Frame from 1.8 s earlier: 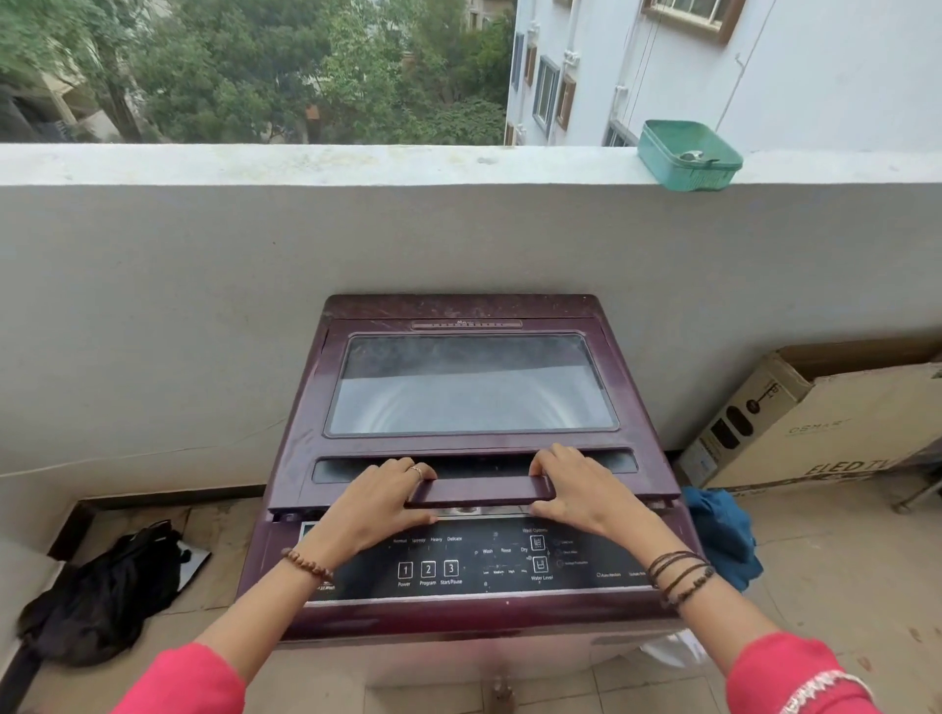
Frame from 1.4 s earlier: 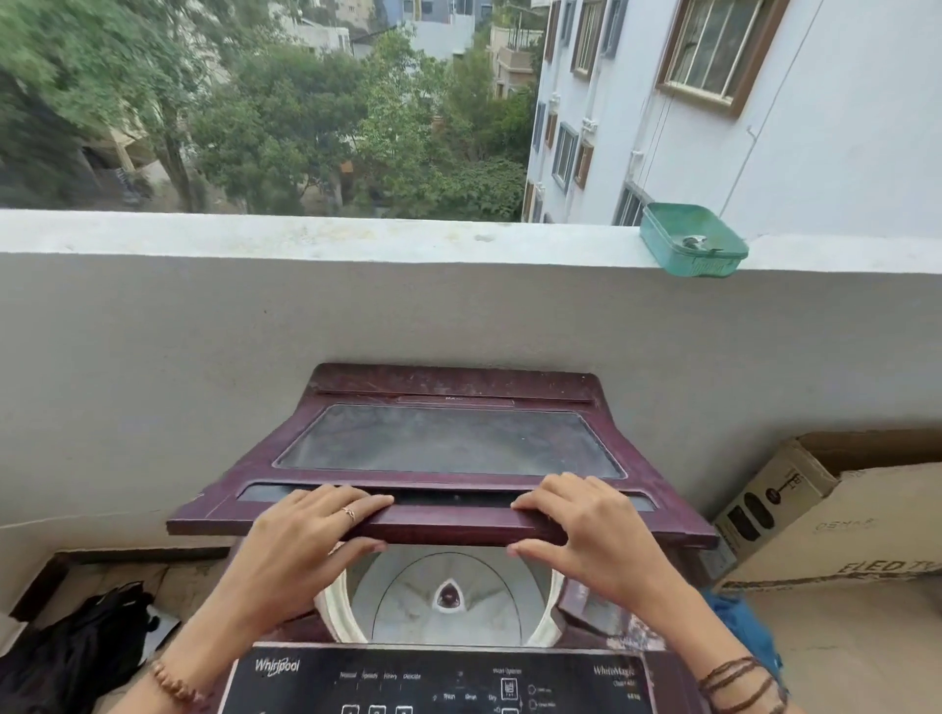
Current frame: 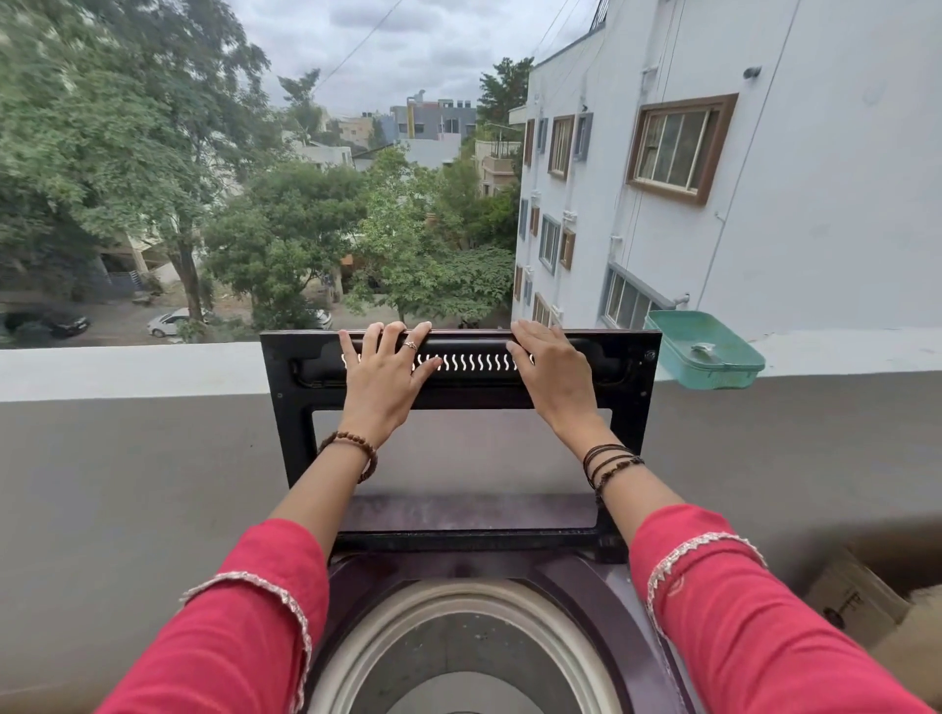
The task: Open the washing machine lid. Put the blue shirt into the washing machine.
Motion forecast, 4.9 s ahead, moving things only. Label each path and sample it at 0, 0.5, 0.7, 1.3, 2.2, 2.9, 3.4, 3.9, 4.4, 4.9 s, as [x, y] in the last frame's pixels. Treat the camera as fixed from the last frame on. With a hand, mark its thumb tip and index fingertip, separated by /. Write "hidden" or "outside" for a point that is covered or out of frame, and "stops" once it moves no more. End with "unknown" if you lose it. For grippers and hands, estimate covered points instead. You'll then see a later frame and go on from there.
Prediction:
washing machine lid with glass window: [464, 442] [463, 433] [463, 433] [460, 434] [353, 398] stops
left hand: [434, 355]/[423, 319] [438, 341]/[425, 314] [435, 346]/[424, 312] [427, 376]/[426, 326] outside outside outside outside outside outside
right hand: [514, 339]/[516, 315] [507, 333]/[510, 317] [504, 337]/[511, 312] [500, 369]/[513, 328] outside outside outside outside outside outside

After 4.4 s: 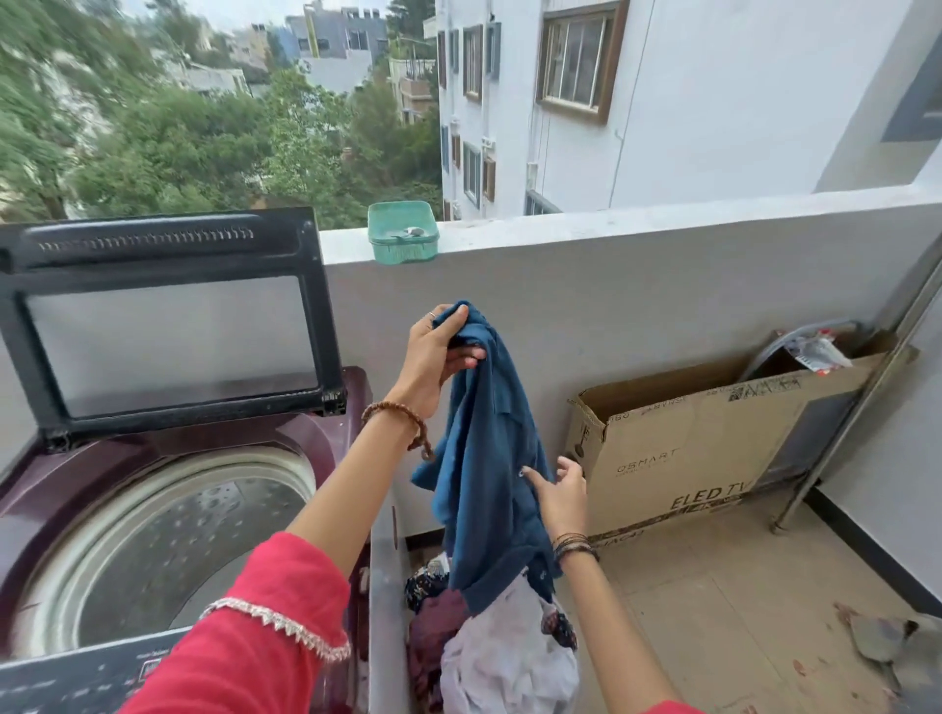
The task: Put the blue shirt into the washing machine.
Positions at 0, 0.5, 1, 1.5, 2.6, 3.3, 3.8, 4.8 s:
blue shirt: [486, 464] [470, 510] [500, 528] [492, 523] [508, 531] [509, 518] [500, 507] [481, 476]
left hand: [469, 308]/[470, 317] [457, 386]/[457, 388] [509, 429]/[493, 433] [502, 403]/[511, 417] [483, 424]/[477, 424] [457, 504]/[465, 486] [428, 413]/[427, 421] [372, 347]/[379, 370]
right hand: [520, 470]/[554, 465] [522, 487]/[530, 485] [503, 412]/[491, 404] [530, 452]/[540, 437] [522, 407]/[524, 428] [531, 380]/[524, 377] [536, 376]/[535, 376] [564, 342]/[569, 374]

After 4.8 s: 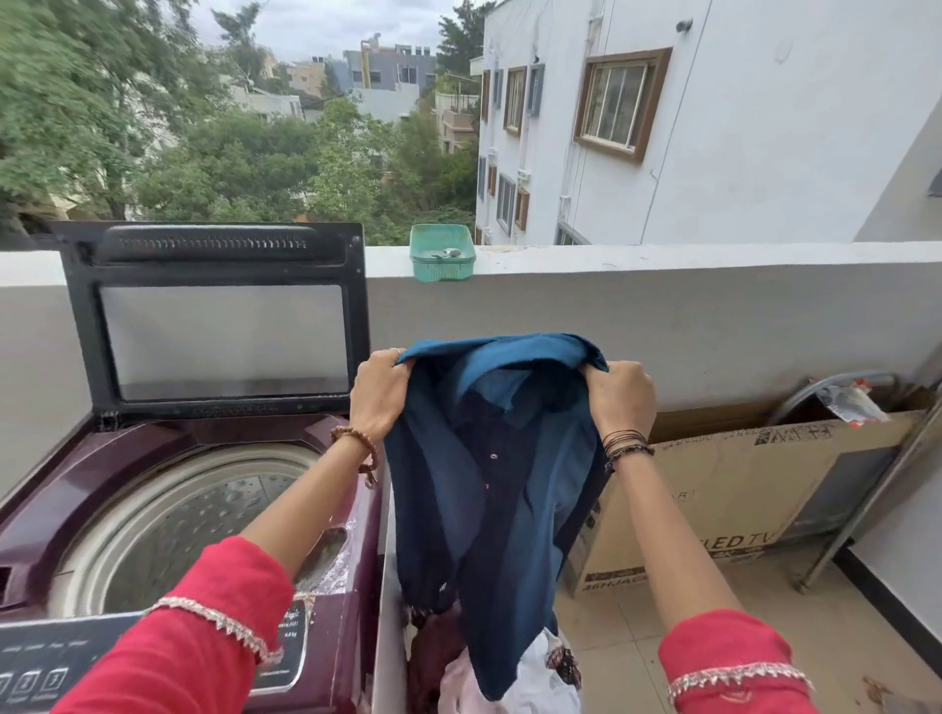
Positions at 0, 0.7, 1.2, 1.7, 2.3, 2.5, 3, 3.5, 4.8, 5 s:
blue shirt: [497, 493] [357, 381] [159, 287] [9, 242] outside outside [33, 385] [31, 435] [163, 514] [178, 539]
left hand: [407, 355]/[412, 377] [202, 210]/[224, 224] [32, 123]/[84, 136] outside outside outside outside outside [129, 468]/[107, 482] [122, 522]/[108, 525]
right hand: [591, 365]/[594, 395] [427, 205]/[406, 216] [191, 102]/[157, 89] outside outside outside [65, 143]/[105, 179] [119, 241]/[163, 251] [232, 438]/[235, 440] [235, 494]/[244, 488]

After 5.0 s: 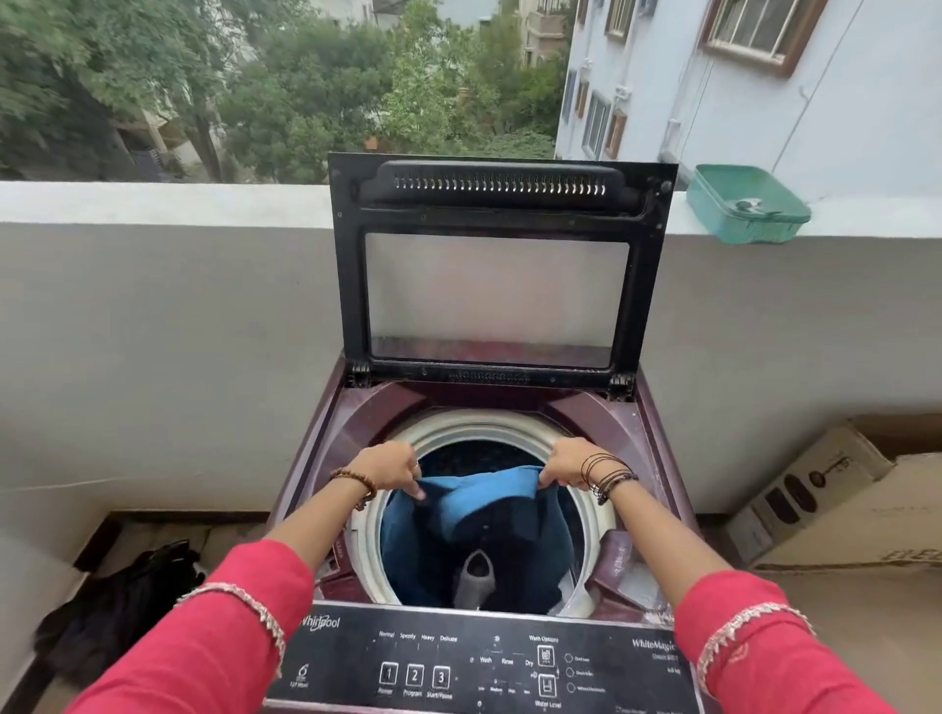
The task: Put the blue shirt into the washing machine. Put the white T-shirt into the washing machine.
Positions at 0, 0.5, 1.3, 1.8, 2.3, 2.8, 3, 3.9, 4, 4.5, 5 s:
blue shirt: [478, 523] [536, 565] [536, 565] [536, 565] [536, 565] [536, 565] [536, 565] [536, 565] [536, 565] hidden hidden
white printed T-shirt: hidden hidden [731, 683] [731, 683] [731, 683] [731, 681] [739, 674] [881, 595] [893, 572] [766, 309] [517, 321]
left hand: [423, 497]/[408, 498] [425, 505]/[449, 452] [645, 472]/[652, 476] [782, 555]/[773, 549] [741, 603]/[725, 600] [722, 615]/[720, 611] [721, 607]/[721, 597] [841, 441]/[841, 445] [853, 388]/[852, 394] outside/[699, 0] outside
right hand: [537, 484]/[558, 483] [519, 510]/[522, 488] [695, 458]/[695, 475] [834, 582]/[835, 594] [793, 642]/[797, 644] [756, 646]/[751, 639] [758, 636]/[775, 637] [908, 468]/[916, 478] [920, 418]/[934, 421] outside outside

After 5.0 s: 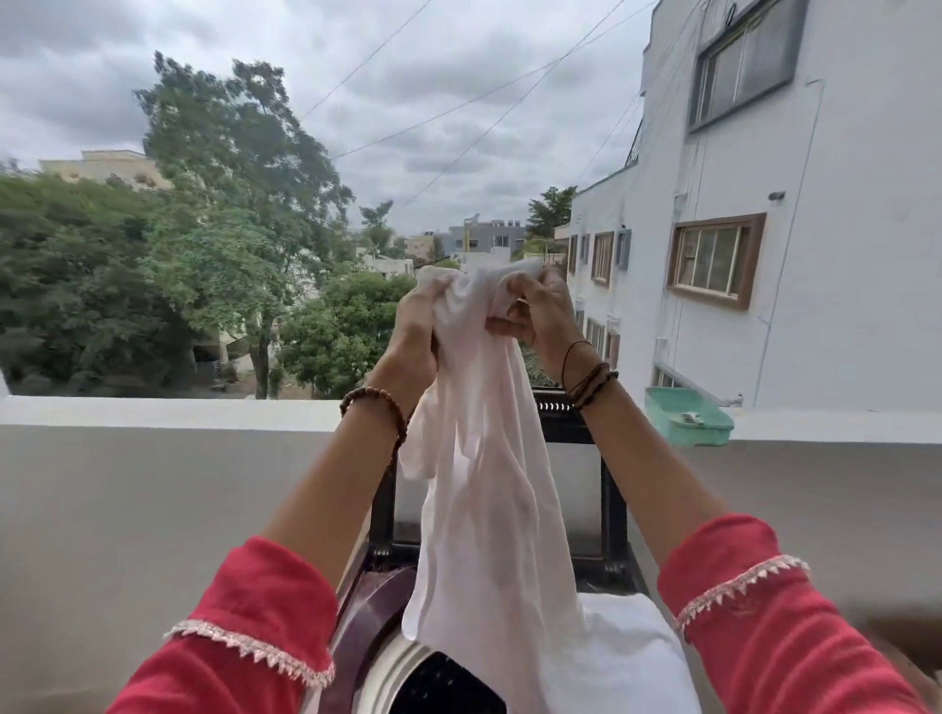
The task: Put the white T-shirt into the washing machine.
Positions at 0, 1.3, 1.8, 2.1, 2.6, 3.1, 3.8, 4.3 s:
white printed T-shirt: [493, 493] [481, 559] [485, 582] [510, 591] [509, 585] [514, 575] [511, 556] [499, 595]
left hand: [452, 276]/[472, 287] [453, 379]/[455, 376] [456, 419]/[454, 421] [482, 435]/[502, 485] [497, 414]/[502, 423] [505, 401]/[514, 414] [473, 574]/[485, 619] [433, 419]/[467, 440]
right hand: [503, 285]/[509, 277] [494, 485]/[499, 493] [519, 407]/[530, 433] [506, 407]/[517, 428] [510, 421]/[523, 447] [526, 408]/[531, 387] [511, 371]/[513, 348] [549, 387]/[548, 373]

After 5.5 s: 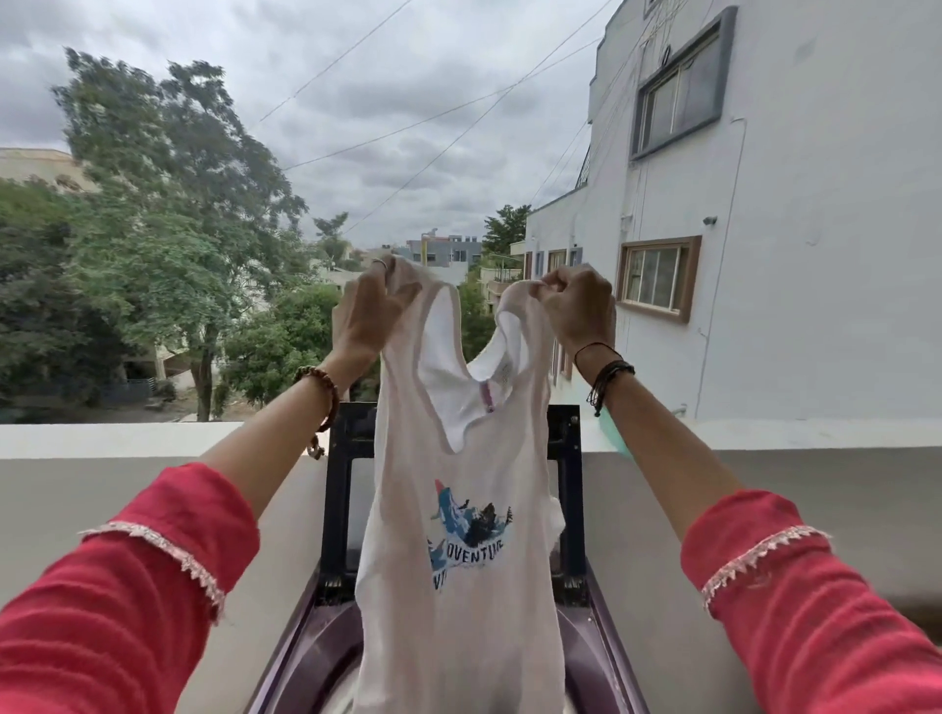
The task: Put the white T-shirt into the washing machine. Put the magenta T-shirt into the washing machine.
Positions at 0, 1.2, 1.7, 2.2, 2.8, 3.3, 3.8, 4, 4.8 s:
white printed T-shirt: [464, 515] outside outside stops
left hand: [411, 275]/[397, 271] [425, 632]/[421, 649] [454, 688]/[453, 709] [690, 707]/outside outside outside outside outside [773, 686]/[779, 693]
right hand: [538, 284]/[544, 285] [474, 621]/[470, 635] [480, 667]/[489, 694] [722, 703]/outside outside outside outside outside outside

